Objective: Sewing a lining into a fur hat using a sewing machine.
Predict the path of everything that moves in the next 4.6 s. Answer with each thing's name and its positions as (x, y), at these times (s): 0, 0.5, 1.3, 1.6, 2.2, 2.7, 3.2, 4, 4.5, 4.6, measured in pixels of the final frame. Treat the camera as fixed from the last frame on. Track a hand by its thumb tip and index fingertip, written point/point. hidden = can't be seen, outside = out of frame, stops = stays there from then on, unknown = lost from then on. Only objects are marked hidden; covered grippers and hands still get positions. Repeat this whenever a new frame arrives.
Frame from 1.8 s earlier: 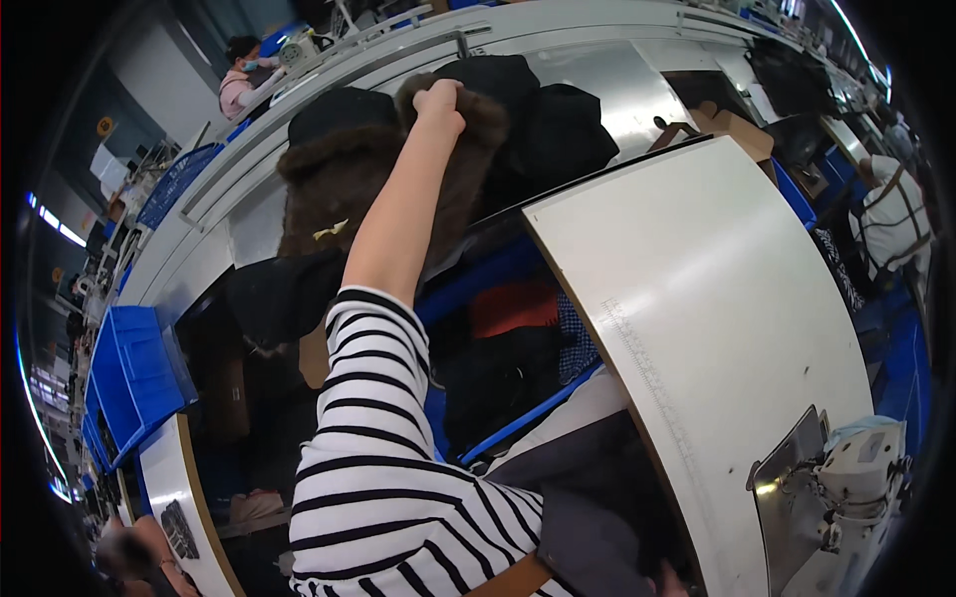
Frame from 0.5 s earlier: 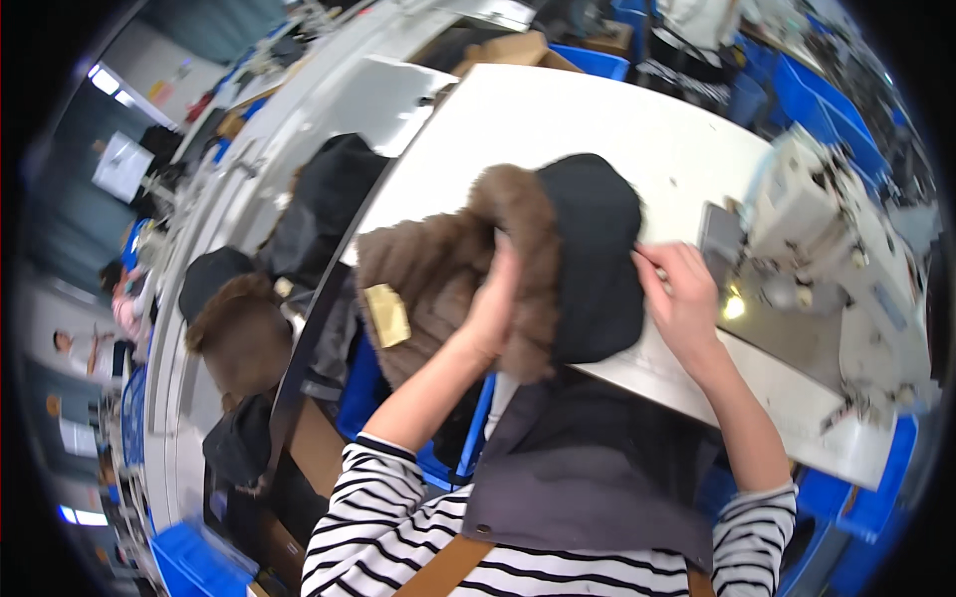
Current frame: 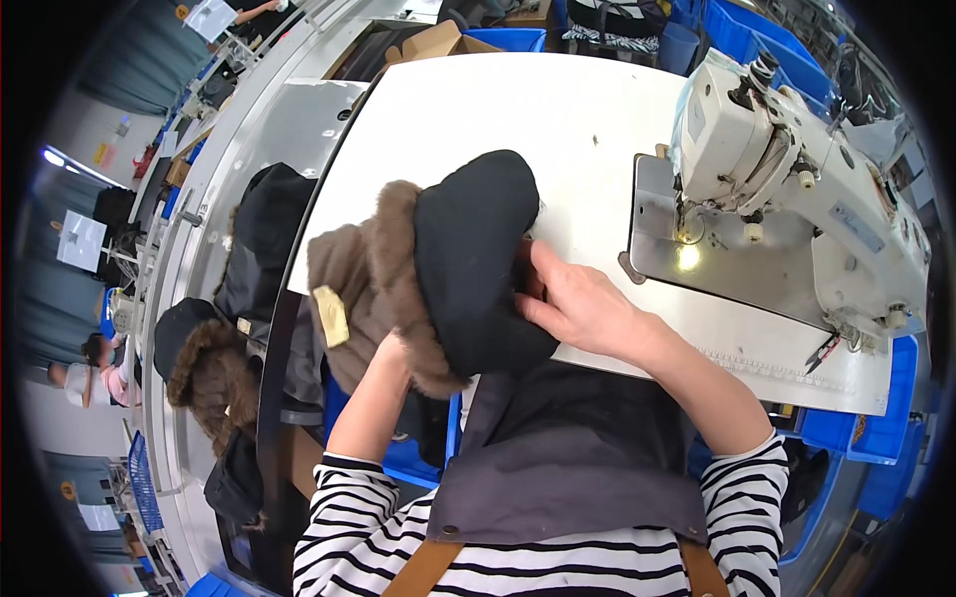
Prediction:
brown fur hat with black lining: (433, 276) (454, 279) (484, 302) (506, 203) (502, 222) (527, 207) (533, 231) (536, 230) (539, 228) (533, 210)
left hand: (471, 282)/(469, 243) (486, 289)/(484, 246) (492, 260)/(498, 218) (459, 134)/(462, 100) (462, 192)/(447, 155) (550, 248)/(628, 254) (588, 317)/(588, 301) (596, 289)/(618, 276) (600, 247)/(620, 241) (627, 236)/(645, 228)
right hand: (525, 299)/(518, 256) (553, 265)/(527, 255) (608, 321)/(615, 285) (576, 312)/(597, 267) (552, 346)/(560, 338) (580, 311)/(578, 309) (637, 289)/(644, 285) (645, 327)/(659, 314) (630, 305)/(640, 310) (601, 300)/(584, 296)

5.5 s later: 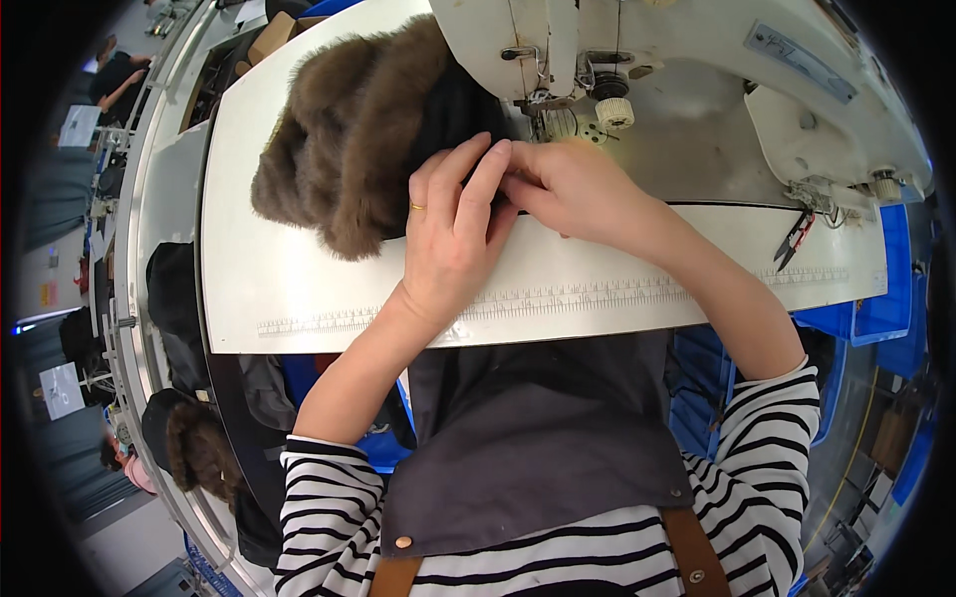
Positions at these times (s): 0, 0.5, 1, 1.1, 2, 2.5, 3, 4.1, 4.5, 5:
left hand: (505, 200)/(508, 147) (452, 157)/(461, 137) (472, 245)/(486, 225) (483, 241)/(494, 219) (509, 214)/(519, 202) (494, 197)/(515, 171) (458, 195)/(480, 169) (523, 172)/(535, 130) (525, 188)/(529, 169) (516, 195)/(535, 157)
right hand: (500, 185)/(508, 179) (525, 189)/(540, 184) (536, 174)/(539, 190) (535, 172)/(538, 189) (534, 168)/(539, 177) (512, 203)/(524, 177) (506, 231)/(521, 214) (560, 164)/(565, 143) (547, 150)/(554, 146) (547, 137)/(572, 169)

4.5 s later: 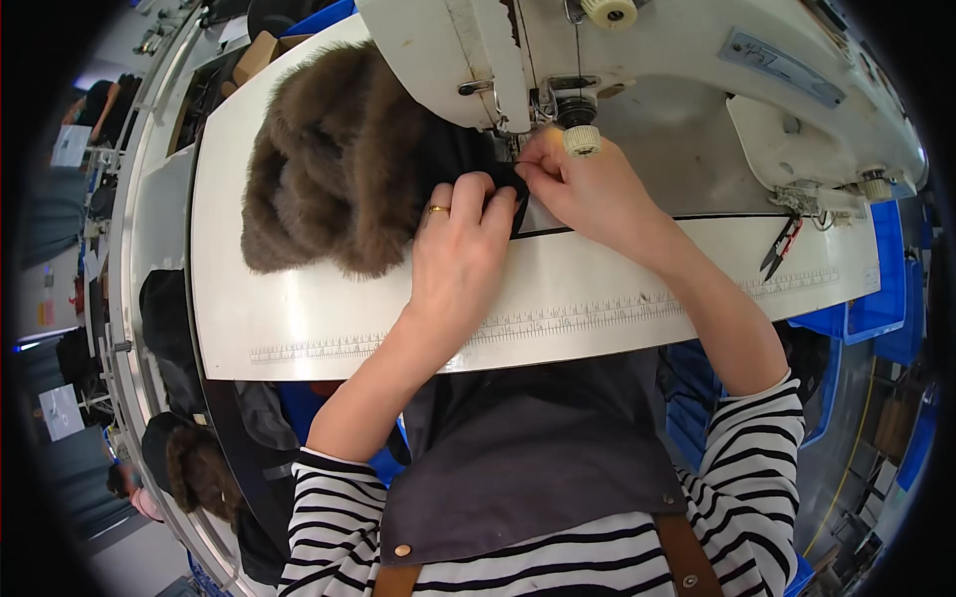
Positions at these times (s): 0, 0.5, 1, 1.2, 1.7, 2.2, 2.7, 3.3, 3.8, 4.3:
brown fur hat with black lining: (373, 161) (369, 159) (367, 147) (368, 152) (368, 155) (356, 173) (361, 187) (366, 210) stops
left hand: (502, 211)/(505, 193) (494, 218)/(511, 179) (494, 208)/(509, 158) (488, 192)/(498, 166) (425, 140)/(426, 116) (446, 154)/(448, 127) (484, 193)/(477, 176) (464, 186)/(463, 155) (497, 188)/(498, 174) (485, 178)/(487, 148)
right hand: (523, 171)/(531, 165) (522, 159)/(549, 190) (548, 170)/(548, 167) (531, 203)/(526, 183) (530, 211)/(513, 191) (535, 216)/(516, 199) (549, 221)/(530, 202) (548, 216)/(514, 192) (550, 218)/(524, 204) (530, 187)/(528, 170)

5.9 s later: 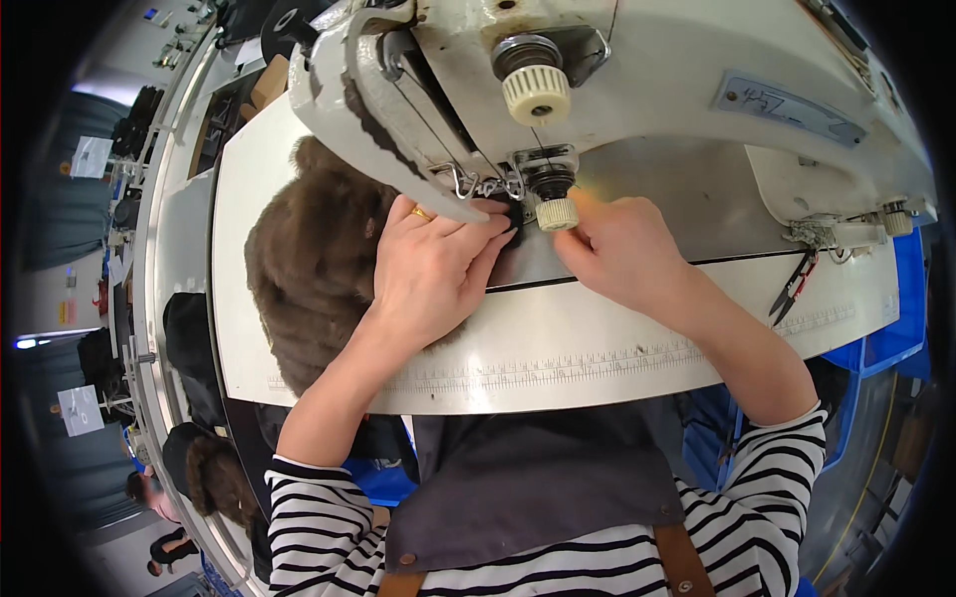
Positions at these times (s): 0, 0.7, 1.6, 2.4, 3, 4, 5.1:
brown fur hat with black lining: (356, 261) (359, 259) (355, 267) (349, 268) (347, 271) (338, 254) (327, 348)
left hand: (496, 237)/(496, 230) (476, 223)/(491, 200) (504, 251)/(508, 226) (492, 245)/(500, 231) (484, 245)/(492, 218) (469, 236)/(472, 206) (439, 211)/(451, 201)
right hand: (562, 230)/(556, 217) (545, 255)/(520, 231) (579, 270)/(594, 276) (566, 259)/(574, 260) (560, 253)/(538, 228) (540, 271)/(522, 245) (454, 271)/(442, 261)

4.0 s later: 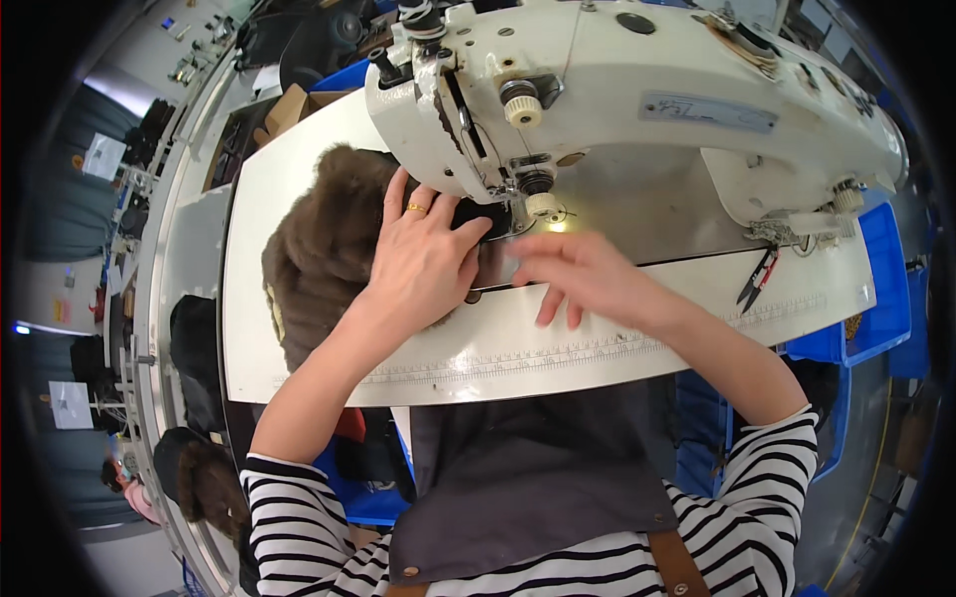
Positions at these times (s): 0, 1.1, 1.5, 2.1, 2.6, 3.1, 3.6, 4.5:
brown fur hat with black lining: (358, 254) (341, 335) (334, 349) (344, 352) (344, 342) (348, 342) (349, 339) (359, 346)
left hand: (471, 243)/(473, 219) (445, 223)/(454, 218) (427, 239)/(452, 222) (438, 222)/(482, 211) (451, 244)/(494, 225) (453, 251)/(493, 233) (443, 250)/(480, 232) (435, 252)/(467, 241)
right hand: (530, 272)/(514, 254) (456, 275)/(446, 268) (493, 237)/(482, 245) (483, 230)/(497, 257) (503, 251)/(486, 252) (517, 255)/(512, 247) (505, 238)/(506, 260) (497, 246)/(509, 255)

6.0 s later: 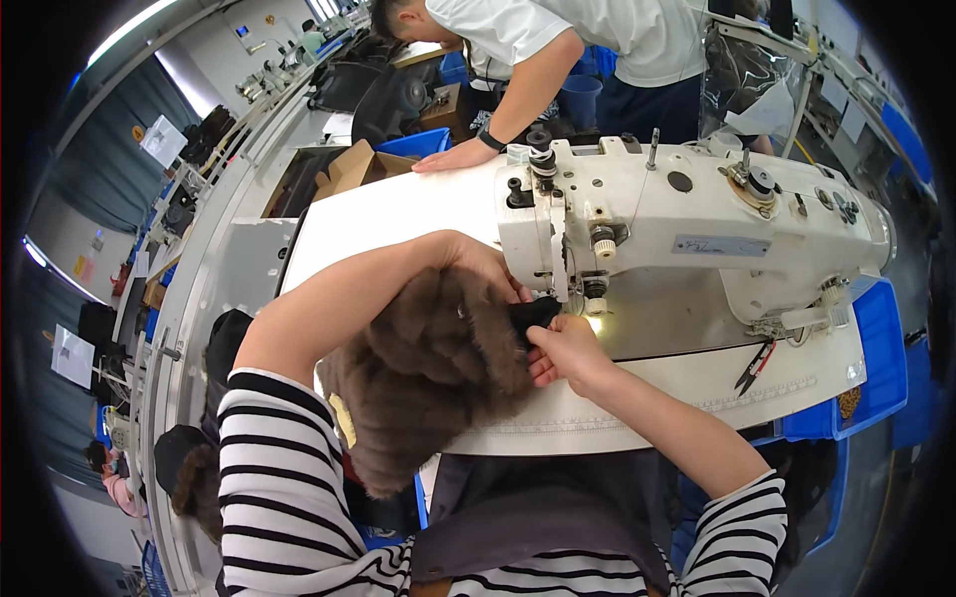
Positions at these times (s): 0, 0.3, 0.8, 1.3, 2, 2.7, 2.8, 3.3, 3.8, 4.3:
left hand: (516, 306)/(528, 300) (515, 307)/(522, 311) (513, 302)/(515, 286) (519, 316)/(517, 304) (531, 319)/(527, 311) (539, 328)/(539, 321) (540, 327)/(541, 321) (529, 331)/(531, 323) (531, 336)/(537, 330) (530, 344)/(540, 338)
right hand: (527, 330)/(536, 340) (526, 331)/(532, 342) (510, 316)/(514, 329) (531, 328)/(544, 342) (544, 340)/(556, 347) (551, 338)/(559, 355) (551, 339)/(559, 354) (551, 335)/(557, 349) (549, 335)/(551, 348) (547, 319)/(546, 351)

